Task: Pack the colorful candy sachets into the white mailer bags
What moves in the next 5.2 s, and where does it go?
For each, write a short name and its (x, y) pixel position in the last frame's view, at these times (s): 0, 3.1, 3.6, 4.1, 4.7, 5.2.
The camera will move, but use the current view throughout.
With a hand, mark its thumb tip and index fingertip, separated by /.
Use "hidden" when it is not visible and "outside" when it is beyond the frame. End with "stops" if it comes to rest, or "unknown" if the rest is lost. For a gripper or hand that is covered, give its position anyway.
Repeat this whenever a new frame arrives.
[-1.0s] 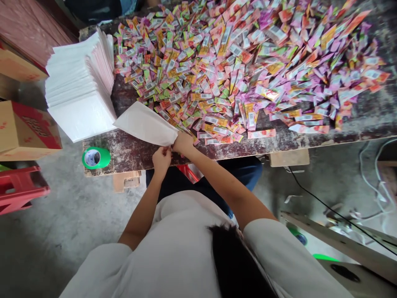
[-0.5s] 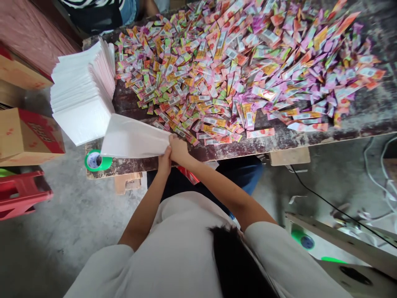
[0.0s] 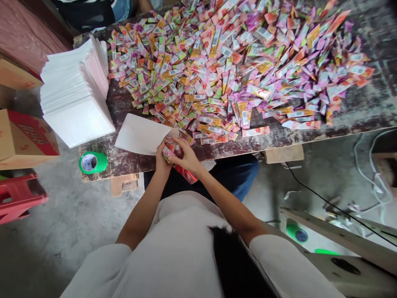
white mailer bag: (144, 136) (164, 142) (162, 142) (165, 145) (159, 145) (154, 141)
white adhesive backing strip: hidden hidden hidden (245, 182) (231, 182) (231, 182)
left hand: (163, 140)/(169, 137) (167, 132)/(172, 129) (182, 147)/(185, 137) (180, 158)/(185, 155) (163, 178)/(173, 163) (153, 158)/(153, 159)

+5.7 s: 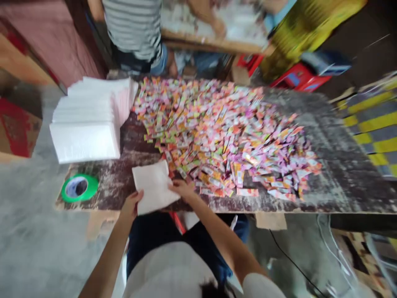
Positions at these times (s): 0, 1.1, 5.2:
white mailer bag: (154, 187) outside hidden
left hand: (147, 191)/(146, 194) (150, 176)/(152, 179) (154, 158)/(151, 158)

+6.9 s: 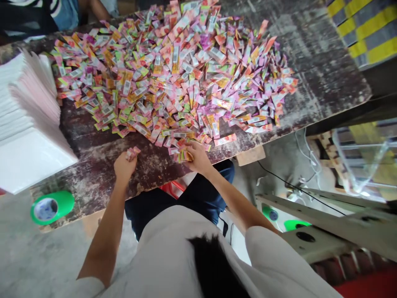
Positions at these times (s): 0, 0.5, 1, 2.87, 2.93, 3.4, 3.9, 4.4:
bunch of colorful candy sachets: (132, 153) (133, 142) (134, 130) (143, 136) (148, 139) (168, 137) hidden hidden
bunch of colorful candy sachets: (184, 153) (209, 124) hidden (225, 121) (225, 121) (231, 124) (189, 102) hidden
right hand: (188, 156)/(185, 149) (204, 136)/(204, 131) unknown

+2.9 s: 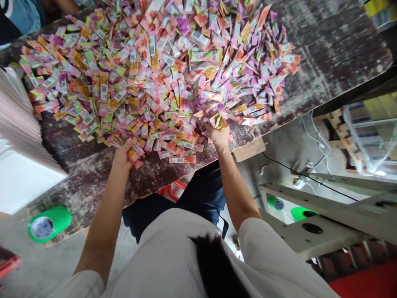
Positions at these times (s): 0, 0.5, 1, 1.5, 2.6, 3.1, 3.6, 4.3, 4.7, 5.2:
white mailer bag: hidden hidden hidden hidden outside outside outside outside (76, 182) (83, 196)
bunch of colorful candy sachets: (131, 149) (153, 144) hidden hidden (116, 177) (120, 176) (124, 173) (130, 169) (133, 170) (127, 180)
bunch of colorful candy sachets: (215, 118) (221, 122) (174, 101) hidden hidden hidden hidden hidden hidden hidden
green and pink candy sachet: hidden hidden hidden hidden (34, 169) (34, 169) (40, 166) (81, 142) stops
left hand: (135, 138)/(134, 139) (164, 135)/(161, 134) unknown
right hand: (205, 123)/(209, 120) (205, 124)/(205, 121) (177, 114)/(176, 105) unknown

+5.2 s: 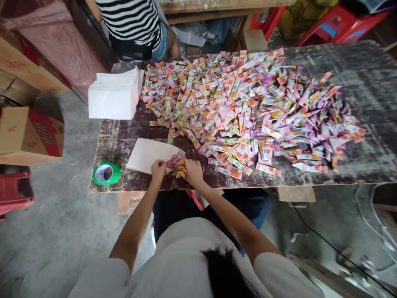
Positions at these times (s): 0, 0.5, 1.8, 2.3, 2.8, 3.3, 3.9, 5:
white mailer bag: (154, 156) (151, 157) (164, 148) (165, 148) (164, 149) (165, 151) (155, 157) (163, 158)
bunch of colorful candy sachets: (177, 164) (179, 157) (184, 178) (183, 171) (182, 168) (182, 168) (175, 168) hidden
left hand: (167, 162)/(167, 164) (171, 165)/(172, 166) (181, 169)/(178, 162) (176, 160)/(172, 159) (176, 160)/(175, 162) (173, 167)/(178, 168) (179, 173)/(178, 177) unknown
right hand: (181, 168)/(183, 161) (182, 165)/(181, 155) (175, 179)/(172, 171) (187, 173)/(189, 161) (187, 169)/(188, 164) (187, 166)/(189, 163) (173, 167)/(174, 157) unknown

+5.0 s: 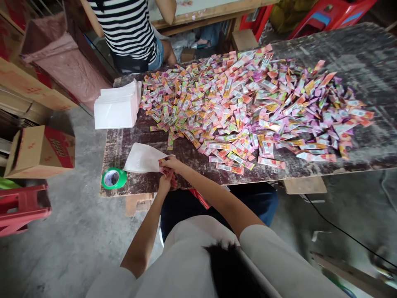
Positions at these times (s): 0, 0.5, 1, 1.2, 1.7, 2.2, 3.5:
white mailer bag: (164, 160) (168, 160) (170, 158) (170, 161) (170, 161) stops
white adhesive backing strip: hidden hidden hidden hidden (191, 175) (251, 202) hidden

